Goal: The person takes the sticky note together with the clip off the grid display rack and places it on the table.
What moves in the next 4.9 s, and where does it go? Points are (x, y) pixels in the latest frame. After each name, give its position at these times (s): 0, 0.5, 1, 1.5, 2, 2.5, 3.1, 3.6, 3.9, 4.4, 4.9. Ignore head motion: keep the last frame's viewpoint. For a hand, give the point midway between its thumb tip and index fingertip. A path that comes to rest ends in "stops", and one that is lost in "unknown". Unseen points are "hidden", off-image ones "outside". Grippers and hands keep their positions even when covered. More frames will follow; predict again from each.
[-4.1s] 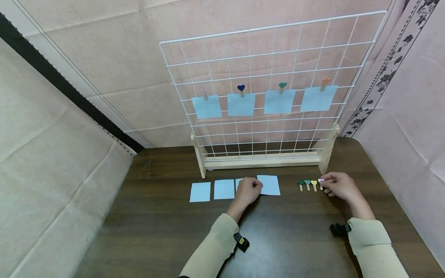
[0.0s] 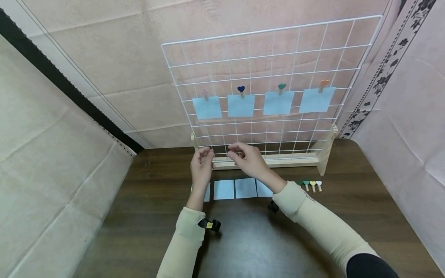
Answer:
light blue sticky note: (207, 108) (207, 108) (207, 108) (207, 108) (207, 108) (206, 109) (206, 110) (206, 116) (207, 120) (205, 124) (204, 132)
pink heart clip: (205, 94) (205, 94) (205, 94) (205, 94) (205, 94) (205, 95) (205, 95) (208, 98) (210, 99) (217, 108) (222, 115)
left hand: (210, 150) (204, 138) (198, 128) (193, 120) (193, 115) (196, 113) (195, 115) (195, 120) (195, 125) (193, 130) (192, 138)
right hand: (226, 151) (220, 133) (212, 111) (205, 93) (201, 89) (201, 91) (202, 92) (204, 95) (205, 97) (214, 106) (218, 113)

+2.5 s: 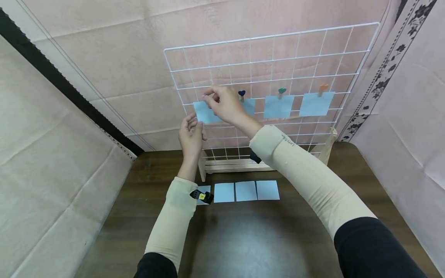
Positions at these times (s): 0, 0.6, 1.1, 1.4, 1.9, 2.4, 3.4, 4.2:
light blue sticky note: (207, 113) (207, 114) (207, 119) (208, 123) (205, 128) (205, 135) (196, 152) (194, 160)
pink heart clip: (206, 98) (206, 98) (208, 101) (210, 103) (218, 111) (223, 119) (238, 141) (251, 148)
left hand: (197, 117) (196, 118) (196, 124) (196, 128) (194, 133) (193, 141) (185, 158) (184, 166)
right hand: (202, 95) (203, 96) (205, 99) (206, 101) (214, 110) (218, 117) (235, 138) (248, 145)

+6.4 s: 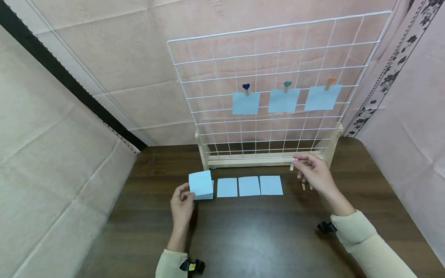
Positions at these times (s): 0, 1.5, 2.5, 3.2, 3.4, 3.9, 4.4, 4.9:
light blue sticky note: (200, 183) (202, 204) (202, 210) (201, 210) (195, 208) stops
pink heart clip: (293, 164) (304, 186) (307, 195) stops
left hand: (189, 188) (190, 208) (190, 215) (191, 214) (194, 211) (211, 198) (223, 180) (223, 159)
right hand: (292, 159) (301, 183) (305, 194) (305, 193) (304, 190) (290, 177) (282, 157) (274, 144)

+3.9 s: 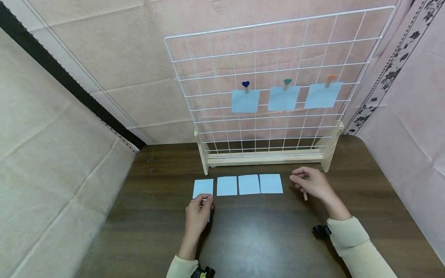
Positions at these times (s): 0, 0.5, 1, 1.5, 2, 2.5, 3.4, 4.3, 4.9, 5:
dark blue heart clip: (246, 86) (246, 86) (246, 86) (246, 86) (246, 86) (246, 86) (245, 84) (247, 83) (254, 83) (255, 84)
left hand: (211, 197) (222, 179) (223, 157) (228, 140) (230, 129) (227, 112) (233, 105) (233, 108) (230, 112) (230, 113)
right hand: (290, 175) (282, 155) (274, 142) (264, 125) (260, 113) (255, 91) (242, 82) (244, 81) (250, 82) (251, 83)

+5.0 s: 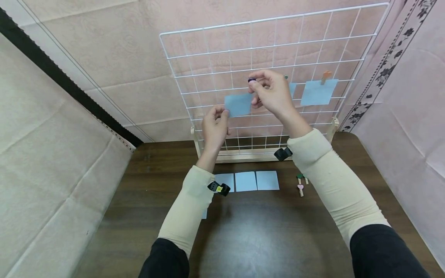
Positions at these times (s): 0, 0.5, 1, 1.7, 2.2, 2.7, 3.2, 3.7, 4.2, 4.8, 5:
light blue sticky note: (238, 105) (236, 111) (233, 120) (227, 131) (227, 141) (226, 148) (223, 152) (218, 161) (218, 168) (219, 177) (219, 179)
dark blue heart clip: (252, 81) (259, 86) (269, 93) (286, 104) (295, 115) (301, 123) (302, 129) (306, 138) (307, 147) (306, 154) (308, 158)
left hand: (226, 110) (224, 116) (221, 124) (215, 136) (215, 146) (214, 152) (212, 156) (207, 165) (208, 173) (209, 180) (208, 183)
right hand: (247, 80) (255, 84) (265, 91) (281, 102) (290, 113) (295, 121) (299, 127) (302, 135) (304, 143) (304, 153) (306, 156)

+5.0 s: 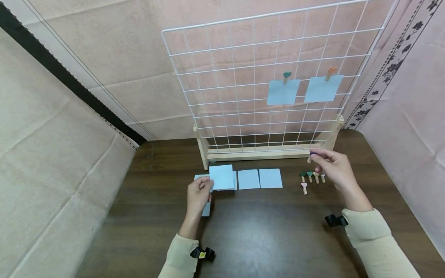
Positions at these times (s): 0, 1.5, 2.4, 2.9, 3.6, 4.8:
light blue sticky note: (222, 177) (224, 194) (228, 203) stops
dark blue heart clip: (311, 155) (313, 181) (314, 183) stops
left hand: (211, 180) (215, 197) (219, 201) stops
right hand: (310, 153) (309, 179) (310, 181) (310, 180) (309, 181) (312, 184)

